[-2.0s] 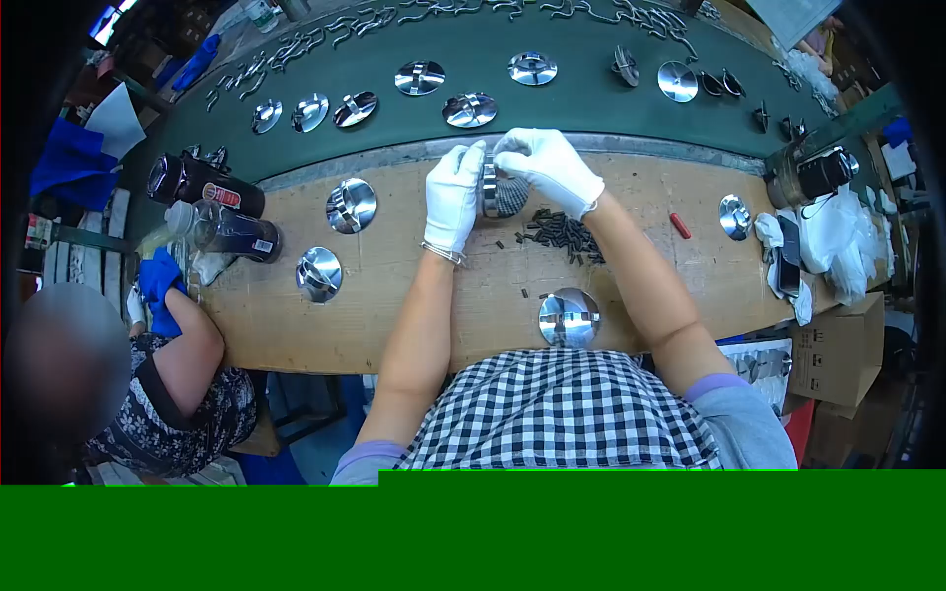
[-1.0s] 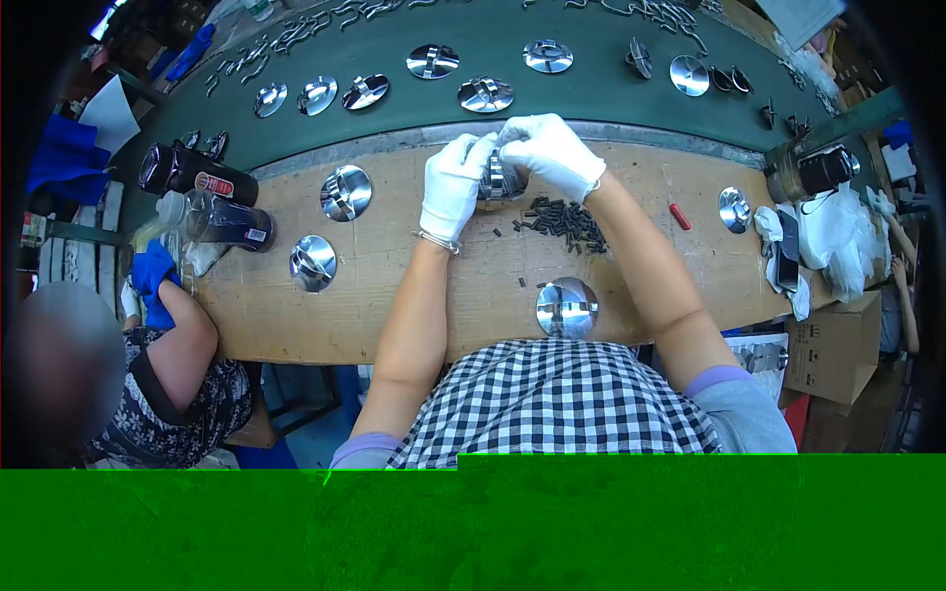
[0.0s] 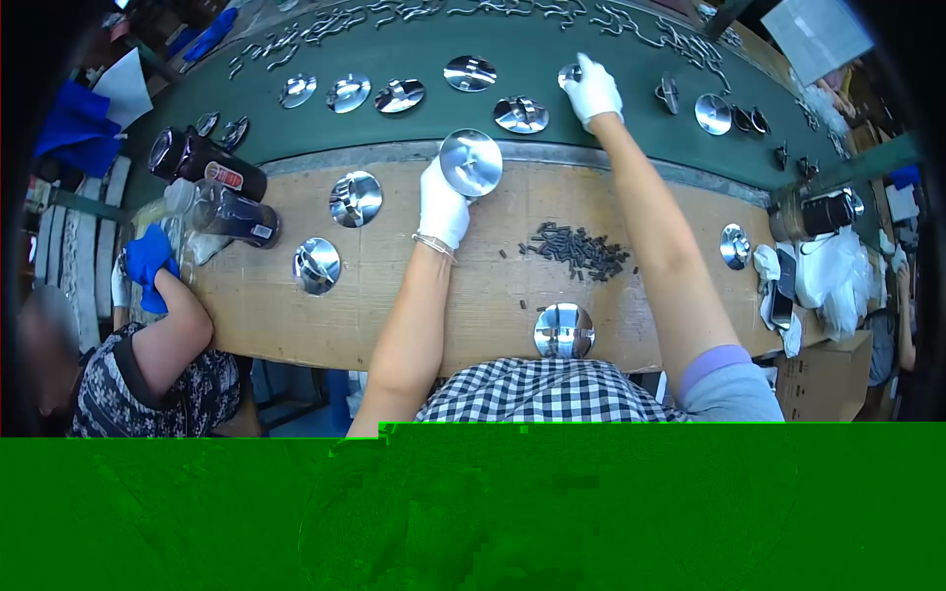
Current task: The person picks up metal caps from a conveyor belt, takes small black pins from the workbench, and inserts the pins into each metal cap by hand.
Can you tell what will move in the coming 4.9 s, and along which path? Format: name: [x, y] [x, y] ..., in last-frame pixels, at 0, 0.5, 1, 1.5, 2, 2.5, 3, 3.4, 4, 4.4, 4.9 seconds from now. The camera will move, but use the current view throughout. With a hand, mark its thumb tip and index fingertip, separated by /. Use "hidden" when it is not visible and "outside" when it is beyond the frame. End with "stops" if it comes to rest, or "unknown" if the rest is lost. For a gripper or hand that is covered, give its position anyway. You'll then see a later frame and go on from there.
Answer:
shiny round metal cap: [470, 163] [508, 162] [512, 174] [520, 187] [518, 187] [527, 189] [641, 116] [653, 113] stops
shiny round metal cap: [572, 78] [704, 204] [690, 212] stops
shiny round metal cap: [520, 115] [520, 115] [520, 115] [520, 115] [520, 115] [520, 115] [520, 115] [538, 120] [530, 171] [486, 179] [500, 179]
left hand: [459, 155]/[469, 146] [484, 172]/[489, 155] [496, 175]/[494, 151] [507, 175]/[517, 160] [505, 173]/[511, 160] [512, 178]/[520, 162] [516, 167]/[520, 163] [513, 165]/[498, 152] [482, 152]/[480, 146] [481, 152]/[487, 146] [485, 157]/[502, 151]
right hand: [571, 76]/[579, 66] [702, 198]/[710, 201] [581, 230]/[579, 219] [555, 202]/[556, 195] [536, 196]/[534, 185] [545, 187]/[548, 165] [645, 125]/[635, 116] [543, 140]/[548, 138] [553, 157]/[549, 156] [542, 226]/[538, 217] [523, 186]/[519, 173]

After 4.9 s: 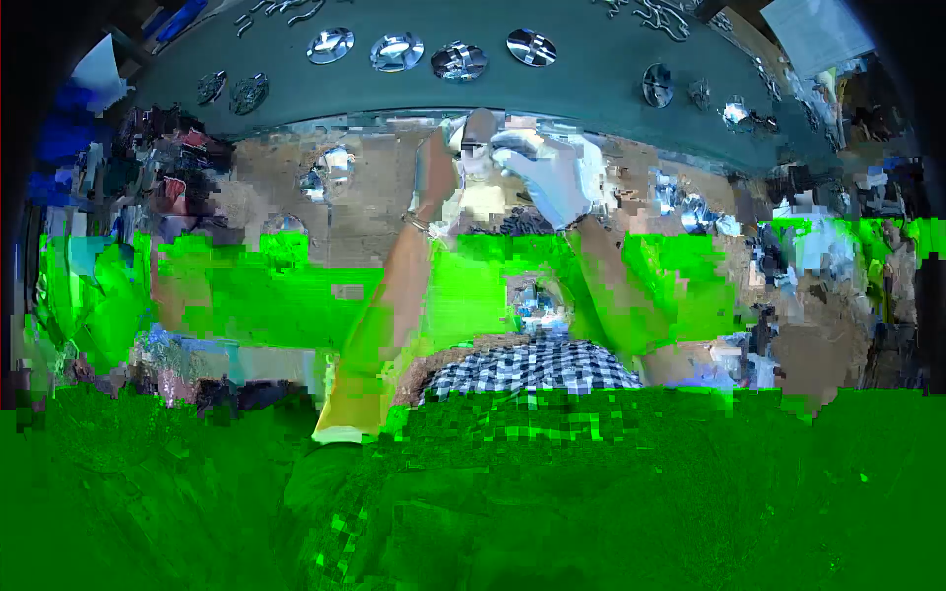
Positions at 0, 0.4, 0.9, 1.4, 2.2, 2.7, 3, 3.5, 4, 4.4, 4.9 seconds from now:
shiny round metal cap: [477, 140] [498, 144] [482, 145] [613, 82] [670, 77] stops
shiny round metal cap: [531, 47] [531, 47] [531, 47] [531, 47] [467, 124] [471, 150] [445, 144] [470, 152] [473, 138] [479, 155] [498, 161]
left hand: [461, 125]/[478, 119] [473, 127]/[475, 118] [480, 151]/[486, 128] [487, 131]/[489, 120] [477, 125]/[480, 122] [486, 130]/[476, 117] [458, 128]/[470, 116] [470, 132]/[479, 119] [470, 139]/[480, 120] [489, 139]/[488, 125] [487, 145]/[498, 129]
right hand: [501, 155]/[497, 141] [495, 153]/[490, 142] [563, 118]/[551, 123] [619, 102]/[609, 96] [531, 118]/[530, 87] [513, 139]/[505, 143] [524, 201]/[529, 194] [513, 155]/[507, 147] [510, 158]/[504, 143] [507, 161]/[505, 147] [518, 168]/[518, 175]

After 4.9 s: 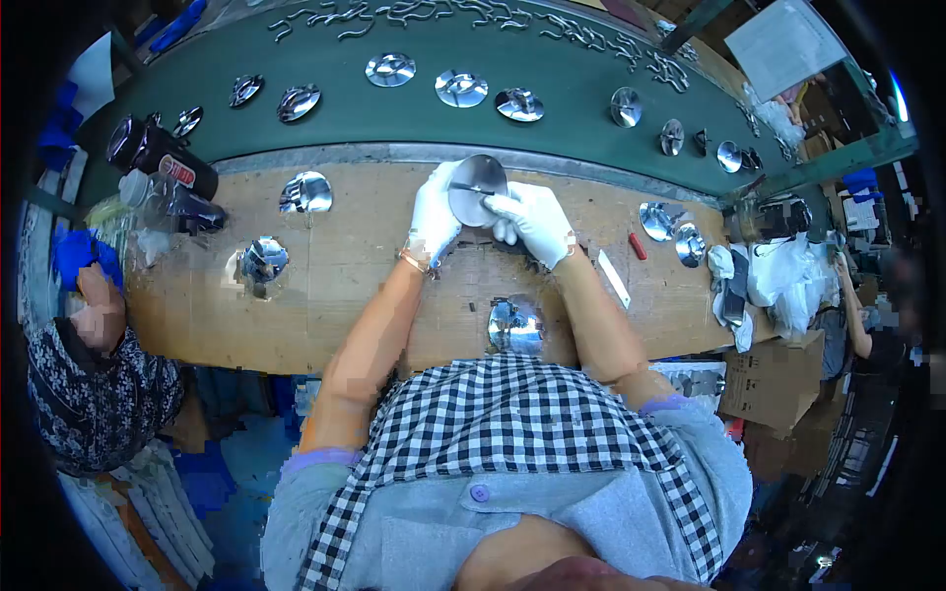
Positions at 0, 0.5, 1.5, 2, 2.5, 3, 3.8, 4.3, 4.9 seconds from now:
shiny round metal cap: [477, 191] [618, 128] stops
shiny round metal cap: [519, 105] [524, 105] [467, 164] [475, 167] [454, 178] [461, 183] [467, 186] [574, 129] [634, 118]
shiny round metal cap: [461, 89] [461, 89] [461, 89] [461, 89] [461, 89] [461, 89] [461, 89] [461, 89] [468, 119]
left hand: [461, 178]/[472, 164] [463, 169]/[468, 163] [417, 150]/[437, 163] [450, 153]/[440, 149] [442, 165]/[450, 158] [455, 165]/[458, 155] [454, 169]/[463, 159] [455, 166]/[456, 155] [441, 156]/[450, 153]
right hand: [491, 200]/[490, 207] [536, 108]/[544, 98] [495, 158]/[485, 164] [504, 159]/[489, 161] [509, 226]/[502, 220] [482, 187]/[478, 175] [476, 191]/[477, 177] [586, 144]/[574, 137] [498, 122]/[488, 112]

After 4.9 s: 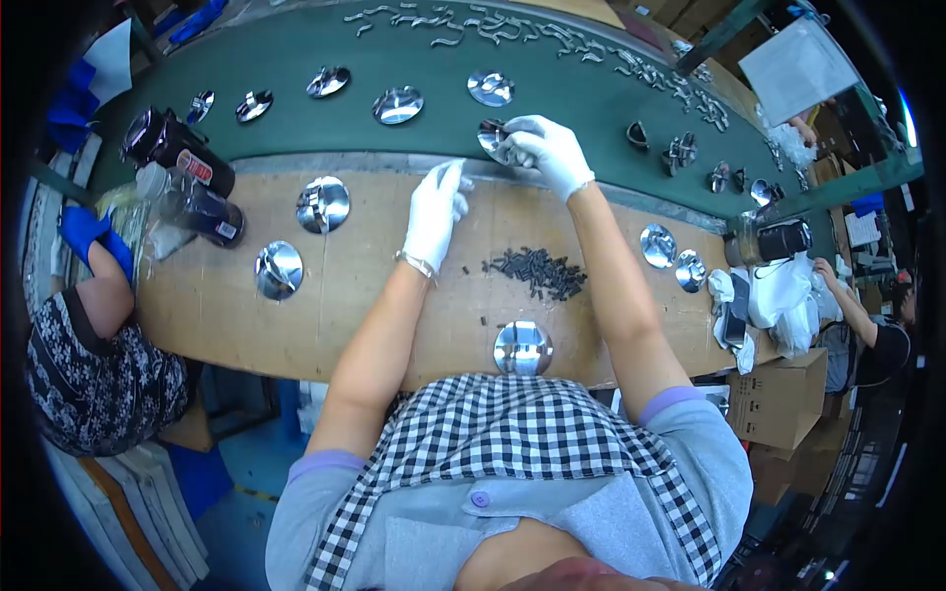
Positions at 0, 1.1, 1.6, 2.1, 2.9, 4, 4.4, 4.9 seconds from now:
shiny round metal cap: [500, 142] [509, 185] [525, 190] [526, 191] [471, 205] [528, 216] [584, 152] [662, 158]
shiny round metal cap: [491, 89] [491, 89] [491, 89] [491, 89] [491, 89] [491, 89] [491, 89] [544, 104]
left hand: [462, 170]/[469, 167] [471, 170]/[474, 171] [475, 173]/[476, 174] [466, 168]/[474, 175] [442, 171]/[455, 162] [471, 181]/[487, 177] [474, 178]/[476, 171] [468, 175]/[475, 169]
right hand: [519, 139]/[509, 129] [500, 207]/[498, 204] [501, 216]/[502, 210] [524, 205]/[518, 205] [507, 264]/[505, 255] [508, 206]/[508, 183] [582, 170]/[576, 167] [553, 99]/[548, 91]

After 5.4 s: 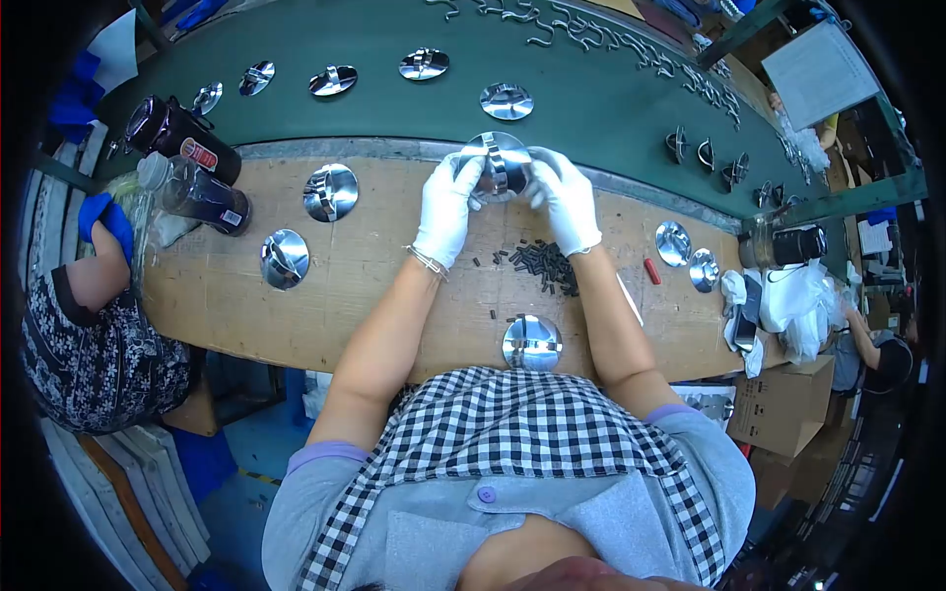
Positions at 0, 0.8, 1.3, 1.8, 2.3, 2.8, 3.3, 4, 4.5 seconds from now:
shiny round metal cap: [495, 165] [485, 188] [499, 198] [501, 200] [508, 205] [619, 144] [677, 160] stops
shiny round metal cap: [506, 100] [506, 100] [506, 100] [506, 100] [506, 100] [506, 100] [496, 143] [507, 197] [477, 183]
left hand: [479, 159]/[487, 158] [466, 162]/[479, 154] [474, 166]/[496, 166] [485, 167]/[494, 160] [487, 174]/[498, 164] [484, 164]/[486, 157] [473, 156]/[477, 151] [502, 175]/[491, 159] [464, 167]/[476, 154]
right hand: [535, 165]/[532, 152] [509, 253]/[509, 245] [511, 196]/[510, 188] [510, 198]/[510, 183] [523, 190]/[518, 185] [619, 156]/[612, 144] [518, 140]/[508, 114] [520, 183]/[513, 185] [505, 230]/[507, 224]

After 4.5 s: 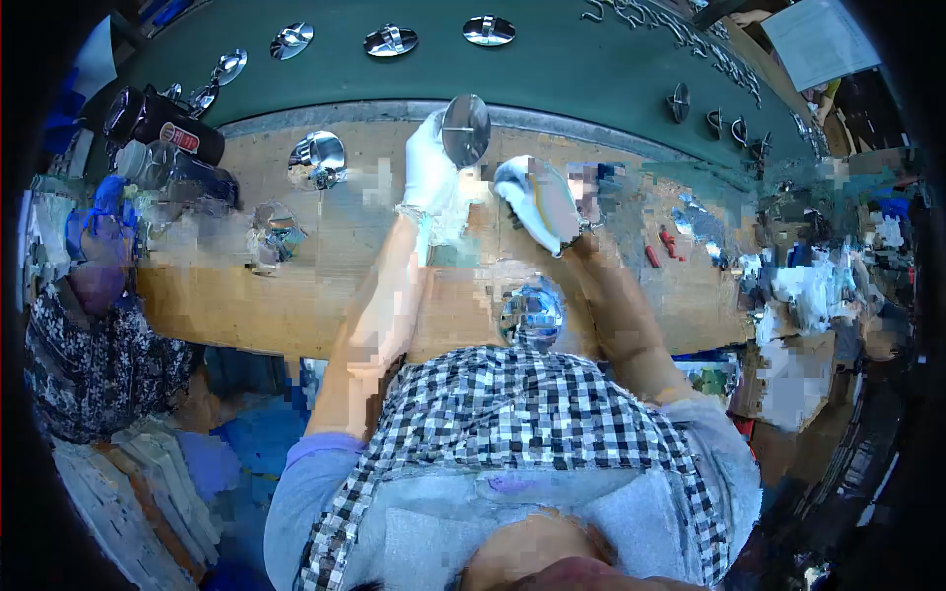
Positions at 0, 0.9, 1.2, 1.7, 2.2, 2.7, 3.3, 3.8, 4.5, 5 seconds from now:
shiny round metal cap: [466, 130] [481, 137] [558, 84] [644, 67] stops
shiny round metal cap: [488, 30] [488, 30] [488, 30] [477, 31] [471, 112] [432, 124] [455, 129] [463, 127] [454, 127] [465, 131]
left hand: [454, 124]/[466, 110] [477, 129]/[486, 118] [472, 119]/[466, 108] [460, 114]/[461, 107] [466, 110]/[472, 112] [435, 108]/[439, 99] [439, 111]/[458, 107] [461, 117]/[461, 105] [440, 113]/[459, 100] [454, 116]/[472, 112]
right hand: [500, 186]/[502, 180] [531, 116]/[541, 99] [579, 105]/[569, 105] [505, 39]/[500, 33] [519, 113]/[517, 102] [479, 201]/[470, 187] [475, 140]/[472, 127] [474, 139]/[476, 129] [689, 52]/[685, 1] [509, 131]/[504, 134]

